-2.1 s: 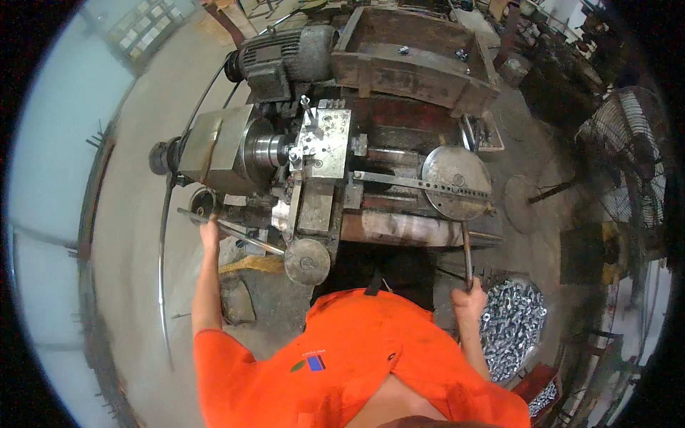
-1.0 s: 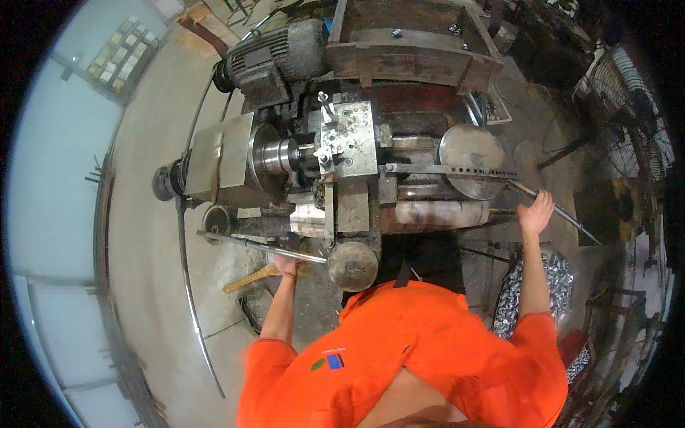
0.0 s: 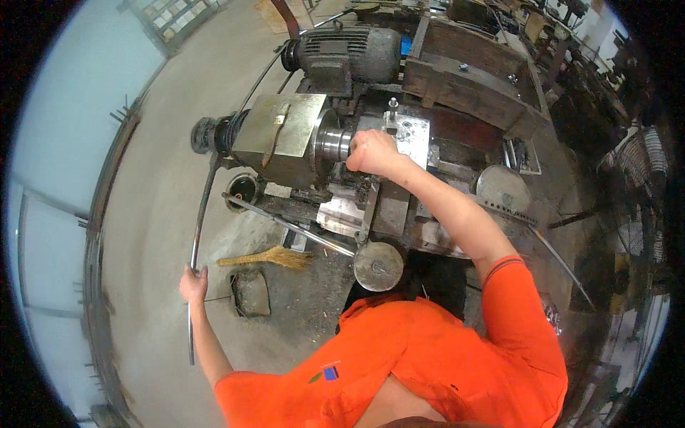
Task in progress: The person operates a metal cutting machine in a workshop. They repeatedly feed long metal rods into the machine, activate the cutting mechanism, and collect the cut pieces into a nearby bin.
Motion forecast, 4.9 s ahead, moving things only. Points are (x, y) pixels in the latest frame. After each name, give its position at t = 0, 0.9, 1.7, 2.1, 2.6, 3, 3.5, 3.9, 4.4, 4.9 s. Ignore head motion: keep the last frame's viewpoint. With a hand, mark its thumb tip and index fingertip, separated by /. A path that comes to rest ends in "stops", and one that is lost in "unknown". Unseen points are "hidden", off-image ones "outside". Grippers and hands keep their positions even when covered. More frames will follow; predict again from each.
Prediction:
long curved clamping lever: (195, 255) (196, 250) (221, 260) (219, 244) (212, 213) (209, 215) (211, 228) (221, 243) (220, 247) (221, 258)
small metal workpiece: (352, 148) (341, 148) (360, 146) (476, 69) hidden hidden hidden hidden hidden hidden
small metal workpiece: hidden hidden hidden hidden hidden hidden hidden (548, 300) (461, 165) (358, 143)
left hand: (202, 269)/(192, 269) (202, 267)/(193, 274) (230, 272)/(221, 273) (230, 255)/(229, 257) (218, 247)/(217, 250) (212, 244)/(211, 242) (218, 247)/(219, 249) (230, 249)/(230, 255) (230, 257)/(225, 259) (233, 285)/(224, 286)
right hand: (357, 161)/(362, 154) (352, 168)/(352, 159) (364, 159)/(367, 149) (471, 85)/(473, 71) (539, 152)/(539, 138) (550, 296)/(551, 296) (531, 311)/(536, 312) (542, 304)/(542, 303) (472, 189)/(458, 177) (362, 155)/(363, 151)

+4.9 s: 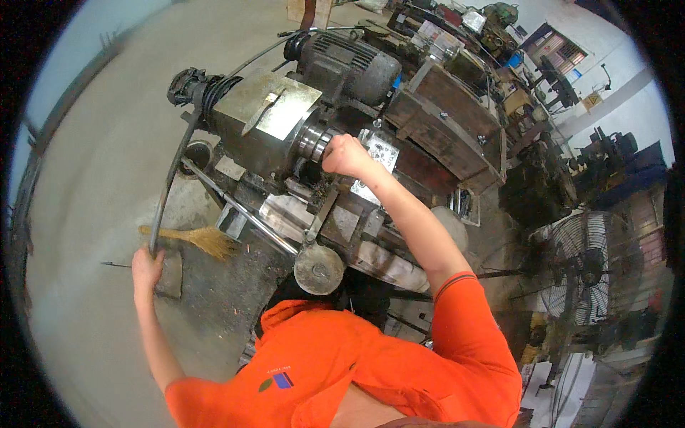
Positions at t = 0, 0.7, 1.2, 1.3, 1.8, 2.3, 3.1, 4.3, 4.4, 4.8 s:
long curved clamping lever: (157, 219) (152, 218) (120, 194) (128, 180) (133, 205) stops
steel feed lever with perforated link: (488, 310) (488, 310) (488, 310) (488, 310) (492, 311) (459, 310) (434, 312) (493, 304) stops
left hand: (161, 253)/(150, 252) (147, 246)/(142, 246) (112, 208)/(110, 204) (127, 190)/(123, 187) (215, 222)/(211, 215) (200, 174)/(200, 182) (208, 175)/(206, 179) (236, 224)/(228, 222) (227, 229)/(220, 223) (195, 202)/(191, 195)
right hand: (330, 161)/(331, 158) (324, 157)/(327, 150) (334, 168)/(336, 158) (353, 174)/(353, 161) (468, 273)/(476, 257) (457, 329)/(467, 321) (417, 342)/(423, 338) (426, 304)/(428, 293) (427, 298)/(429, 286) (402, 208)/(401, 191)

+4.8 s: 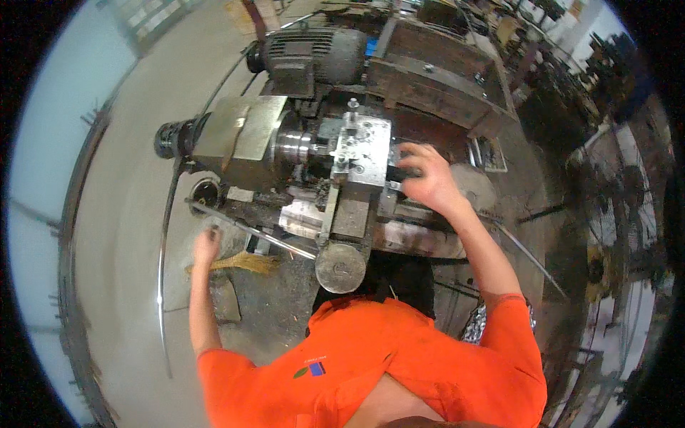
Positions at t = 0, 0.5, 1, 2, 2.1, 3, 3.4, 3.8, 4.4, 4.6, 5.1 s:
long curved clamping lever: (163, 262) (159, 260) (181, 263) (170, 233) (172, 228) (176, 252) (182, 250) (186, 287) (186, 287) (186, 287) (187, 274)
small metal workpiece: (320, 150) (308, 150) (306, 149) hidden hidden hidden hidden hidden hidden hidden hidden
small metal workpiece: hidden hidden hidden hidden hidden hidden (523, 293) (408, 219) (367, 207) (341, 178) (317, 143)
left hand: (219, 235)/(213, 230) (153, 271)/(159, 284) (189, 281)/(183, 292) (183, 264)/(182, 264) (182, 260)/(181, 263) (204, 254)/(205, 255) (191, 265)/(179, 258) (382, 218)/(370, 218) (363, 212)/(355, 217) (288, 222)/(284, 202) (194, 293)/(189, 291)
right hand: (407, 183)/(401, 166) (315, 169)/(318, 159) (314, 164)/(315, 157) (530, 203)/(528, 188) (541, 252)/(541, 244) (525, 310)/(526, 311) (519, 297)/(521, 292) (426, 259)/(414, 237) (380, 237)/(367, 227) (355, 206)/(345, 194) (320, 157)/(322, 153)

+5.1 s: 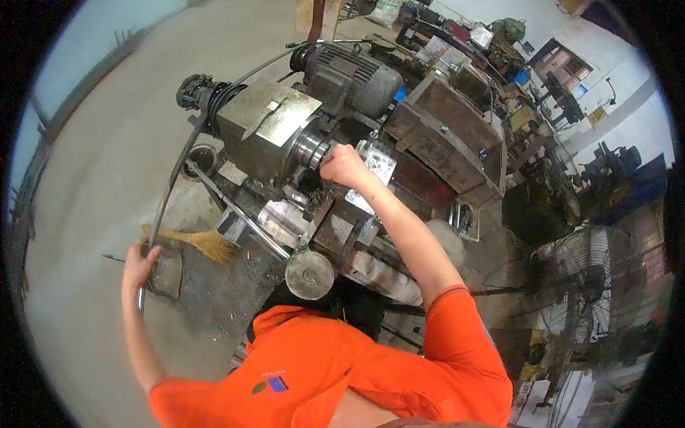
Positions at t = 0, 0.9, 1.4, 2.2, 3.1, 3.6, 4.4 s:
long curved clamping lever: (156, 225) (129, 189) (133, 202) stops
steel feed lever with perforated link: (487, 323) (487, 323) (489, 329) (428, 328) (488, 322) stops
left hand: (156, 247)/(151, 243) (127, 197)/(128, 191) (213, 222)/(212, 215) (214, 181)/(212, 183) (214, 180)/(216, 186) (230, 225)/(220, 225) (139, 200)/(133, 194)
right hand: (327, 170)/(329, 167) (344, 171)/(346, 165) (461, 281)/(464, 274) (413, 353)/(421, 354) (470, 314)/(486, 304) (419, 319)/(425, 311) (334, 176)/(337, 169)

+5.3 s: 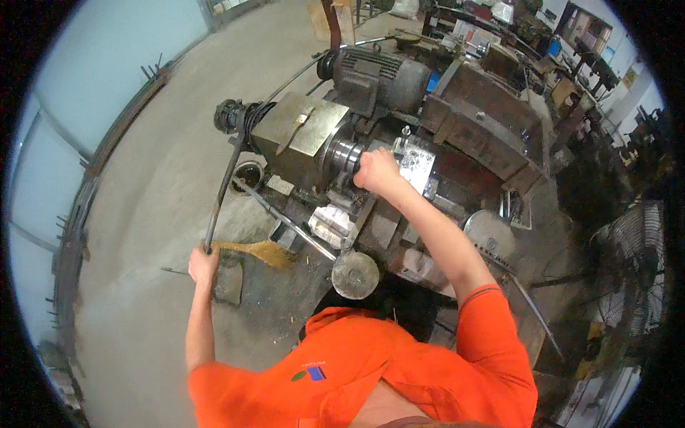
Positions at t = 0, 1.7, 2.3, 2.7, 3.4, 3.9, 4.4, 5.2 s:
long curved clamping lever: (212, 227) (219, 202) (219, 202) (219, 202) (210, 222) (212, 230) (208, 242) (173, 215)
small metal workpiece: hidden hidden hidden (509, 353) (529, 314) (374, 166) (366, 157) (375, 160)
left hand: (214, 247)/(206, 251) (209, 128)/(207, 126) (204, 183)/(204, 181) (201, 165)/(202, 160) (200, 220)/(210, 227) (205, 251)/(202, 261) (212, 264)/(204, 262) (159, 232)/(158, 229)
right hand: (365, 175)/(371, 169) (347, 191)/(354, 182) (507, 353)/(509, 353) (502, 354)/(505, 354) (532, 315)/(528, 310) (378, 181)/(373, 174) (361, 151)/(366, 156) (372, 159)/(374, 160)

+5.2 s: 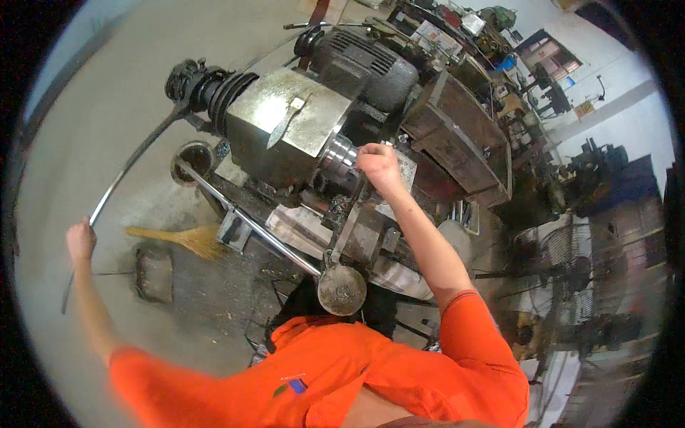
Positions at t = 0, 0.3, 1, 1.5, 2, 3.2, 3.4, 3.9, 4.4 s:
long curved clamping lever: (102, 205) (117, 211) (117, 211) (117, 211) (117, 211) (117, 211) (117, 211) (111, 202) (135, 214)
steel feed lever with perforated link: (489, 313) (489, 313) (474, 319) (438, 321) (445, 318) (499, 313) stops
small metal workpiece: (359, 160) (347, 166) (347, 166) (347, 166) (347, 166) (347, 166) (347, 166) (336, 159) (331, 155)
left hand: (85, 228)/(84, 223) (158, 209)/(151, 205) (197, 204)/(194, 203) (211, 182)/(208, 181) (203, 183)/(203, 191) (222, 234)/(212, 226) (199, 214)/(193, 207) (113, 220)/(103, 229) (144, 243)/(130, 246)
right hand: (360, 161)/(360, 162) (404, 217)/(405, 202) (465, 320)/(468, 317) (421, 344)/(429, 341) (437, 337)/(446, 332) (455, 287)/(461, 277) (432, 234)/(435, 217) (341, 174)/(344, 168) (337, 179)/(337, 170)

